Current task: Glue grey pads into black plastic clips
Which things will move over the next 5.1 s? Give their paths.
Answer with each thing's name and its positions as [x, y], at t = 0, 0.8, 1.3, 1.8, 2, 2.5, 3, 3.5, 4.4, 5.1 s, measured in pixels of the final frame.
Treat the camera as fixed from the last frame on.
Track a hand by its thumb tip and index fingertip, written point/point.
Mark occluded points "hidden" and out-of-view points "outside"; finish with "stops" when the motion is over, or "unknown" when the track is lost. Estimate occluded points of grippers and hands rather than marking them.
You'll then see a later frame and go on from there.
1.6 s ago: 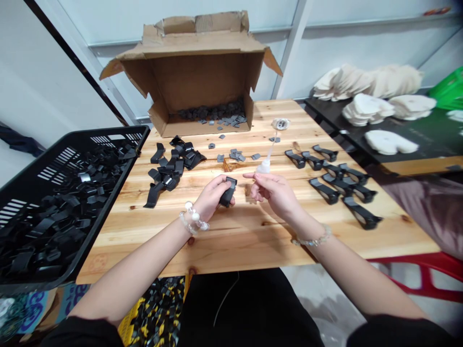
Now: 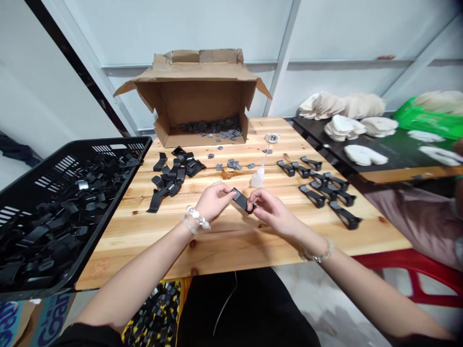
black plastic clip with grey pad: [242, 200] [247, 200] [290, 188] [288, 185] stops
white glue bottle: [258, 177] [258, 177] [258, 177] [258, 177] [258, 177] [250, 173] [262, 168] [262, 168] [253, 171] [255, 167]
black plastic clip: hidden hidden hidden hidden hidden hidden hidden [168, 171] [234, 188] [227, 192]
left hand: [237, 193]/[232, 198] [236, 189]/[238, 192] [236, 190]/[234, 194] [233, 186]/[231, 196] [233, 186]/[228, 200] [220, 176]/[219, 190] [182, 188]/[174, 177] [180, 186]/[176, 180] [227, 192]/[235, 191] [227, 198]/[223, 192]
right hand: [251, 210]/[251, 206] [255, 210]/[259, 207] [300, 171]/[298, 186] [286, 169]/[291, 179] [268, 173]/[271, 173] [238, 181]/[242, 172] [257, 164]/[250, 166] [254, 174]/[248, 166] [249, 172]/[245, 175] [253, 169]/[254, 167]

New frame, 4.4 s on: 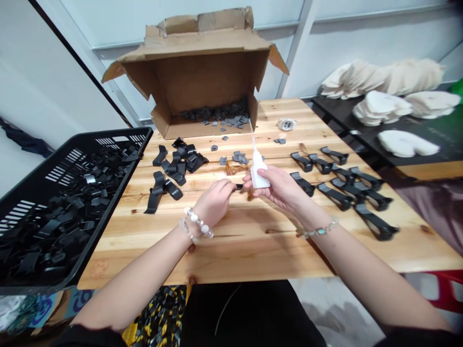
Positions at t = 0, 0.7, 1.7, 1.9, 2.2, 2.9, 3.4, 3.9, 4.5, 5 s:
white glue bottle: [259, 171] [262, 166] [294, 160] [291, 161] [291, 161] [292, 162] [291, 163] [291, 163] [290, 163] [284, 154]
black plastic clip: [237, 187] [230, 191] [236, 197] stops
left hand: [229, 192]/[238, 191] [229, 197]/[226, 191] [238, 205]/[228, 201] [237, 205]/[227, 201] [237, 205]/[227, 201] [237, 205]/[228, 201] [237, 204]/[228, 201] [236, 205]/[228, 201] [238, 205]/[230, 200] [239, 200]/[231, 203]
right hand: [255, 171]/[250, 173] [260, 167]/[262, 164] [285, 159]/[294, 156] [282, 160]/[291, 157] [281, 160]/[290, 157] [279, 162]/[288, 157] [278, 162]/[288, 158] [278, 163]/[287, 159] [278, 161]/[288, 160] [284, 152]/[289, 155]

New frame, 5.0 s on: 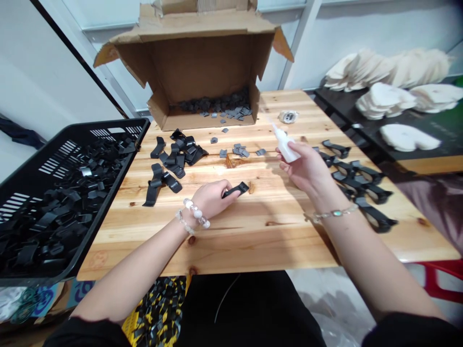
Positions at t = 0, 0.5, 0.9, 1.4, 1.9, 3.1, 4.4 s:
white glue bottle: [287, 146] [271, 159] stops
black plastic clip: [236, 190] [231, 186] [218, 174] [209, 170] [226, 176] [244, 190] [245, 192]
small grey pad: hidden hidden hidden [222, 155] [245, 177] [245, 180] [247, 183]
left hand: [239, 192]/[231, 196] [230, 188]/[224, 193] [220, 172]/[218, 178] [211, 168]/[211, 171] [228, 176]/[228, 177] [248, 197]/[243, 194] [248, 201]/[244, 197]
right hand: [287, 144]/[291, 147] [262, 166]/[272, 156] [245, 162]/[245, 164] [217, 150]/[221, 149] [255, 178]/[253, 185] [247, 180]/[250, 181] [245, 185]/[250, 179]

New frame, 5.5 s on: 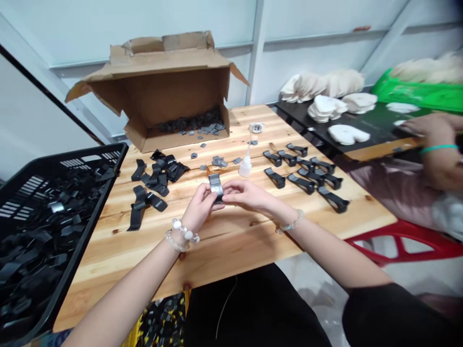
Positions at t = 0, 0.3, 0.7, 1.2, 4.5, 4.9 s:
black plastic clip: [216, 189] [231, 185] [295, 203] [292, 203] [263, 202] [263, 202]
small grey pad: [214, 179] [228, 179] [286, 198] [284, 199] hidden hidden
bunch of padded black clips: [285, 154] [285, 154] [285, 154] [285, 154] [295, 158] [298, 161]
bunch of padded black clips: [317, 178] [317, 178] [317, 178] [317, 178] [307, 173] [312, 173]
left hand: [222, 191]/[218, 193] [215, 184]/[215, 189] [221, 188]/[220, 194] [224, 192]/[221, 196] [297, 167]/[293, 160] [297, 168]/[293, 161]
right hand: [222, 198]/[221, 195] [240, 193]/[242, 198] [300, 198]/[302, 199] [297, 202]/[294, 203] [287, 139]/[286, 137] [305, 146]/[303, 143]

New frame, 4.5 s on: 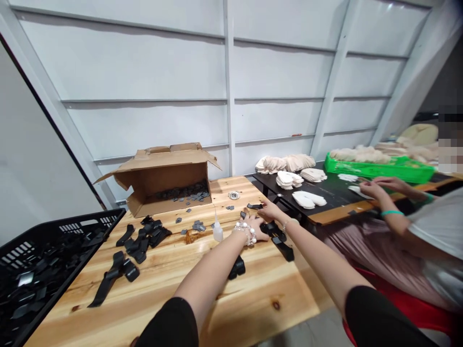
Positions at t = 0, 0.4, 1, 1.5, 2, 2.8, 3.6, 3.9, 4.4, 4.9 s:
bunch of padded black clips: [259, 224] [262, 227] [263, 232] [264, 236] [266, 237] [262, 232] hidden hidden hidden hidden
bunch of padded black clips: [277, 237] [278, 237] [277, 237] [276, 240] [287, 248] [287, 239] outside outside hidden hidden
right hand: [256, 206]/[256, 204] [270, 213]/[270, 210] [286, 256]/[275, 220] [274, 241]/[272, 232] [289, 249]/[289, 244] [287, 249]/[288, 236] unknown

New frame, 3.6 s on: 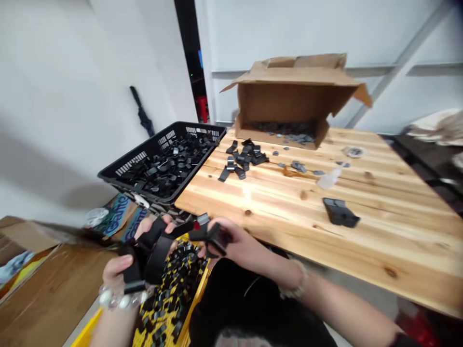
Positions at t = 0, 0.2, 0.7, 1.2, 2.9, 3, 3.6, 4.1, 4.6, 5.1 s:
black plastic clip with grey pad: [346, 212] [346, 212] [346, 212] [346, 212] [388, 198] [390, 193] [392, 193] [392, 193] [392, 193] hidden
white glue bottle: [329, 179] [329, 179] [329, 179] [329, 179] [329, 179] [329, 179] [327, 179] [344, 174] [349, 169] [375, 172]
black plastic clip: [335, 212] [335, 212] [335, 212] [335, 212] [375, 198] [377, 193] [383, 192] [383, 192] [383, 192] hidden
small grey pad: [329, 202] [329, 202] [329, 202] [329, 202] [369, 193] [371, 188] [375, 184] [375, 184] hidden hidden
bunch of padded black clips: [148, 254] [137, 285] hidden hidden hidden hidden hidden hidden hidden hidden
bunch of padded black clips: [211, 237] [170, 253] hidden hidden hidden hidden hidden hidden hidden hidden
black plastic clip: hidden hidden hidden hidden hidden hidden [267, 153] [283, 157] [283, 168] [297, 205]
black plastic clip: hidden hidden hidden hidden hidden hidden hidden hidden [277, 157] [274, 169]
left hand: [136, 252]/[147, 230] [144, 272]/[143, 265] [173, 250]/[172, 252] [228, 251]/[227, 248] [286, 240]/[292, 242] [285, 225]/[291, 224] [267, 162]/[265, 157] [282, 181]/[284, 179] [280, 169]/[284, 167] [286, 202]/[299, 199]
right hand: [204, 254]/[206, 237] [165, 273]/[166, 246] [240, 263]/[233, 257] [352, 294]/[337, 281] [373, 200]/[400, 183] [375, 195]/[402, 178] [319, 181]/[318, 184] [335, 175]/[335, 177] [343, 172]/[348, 174] [378, 162]/[377, 171]

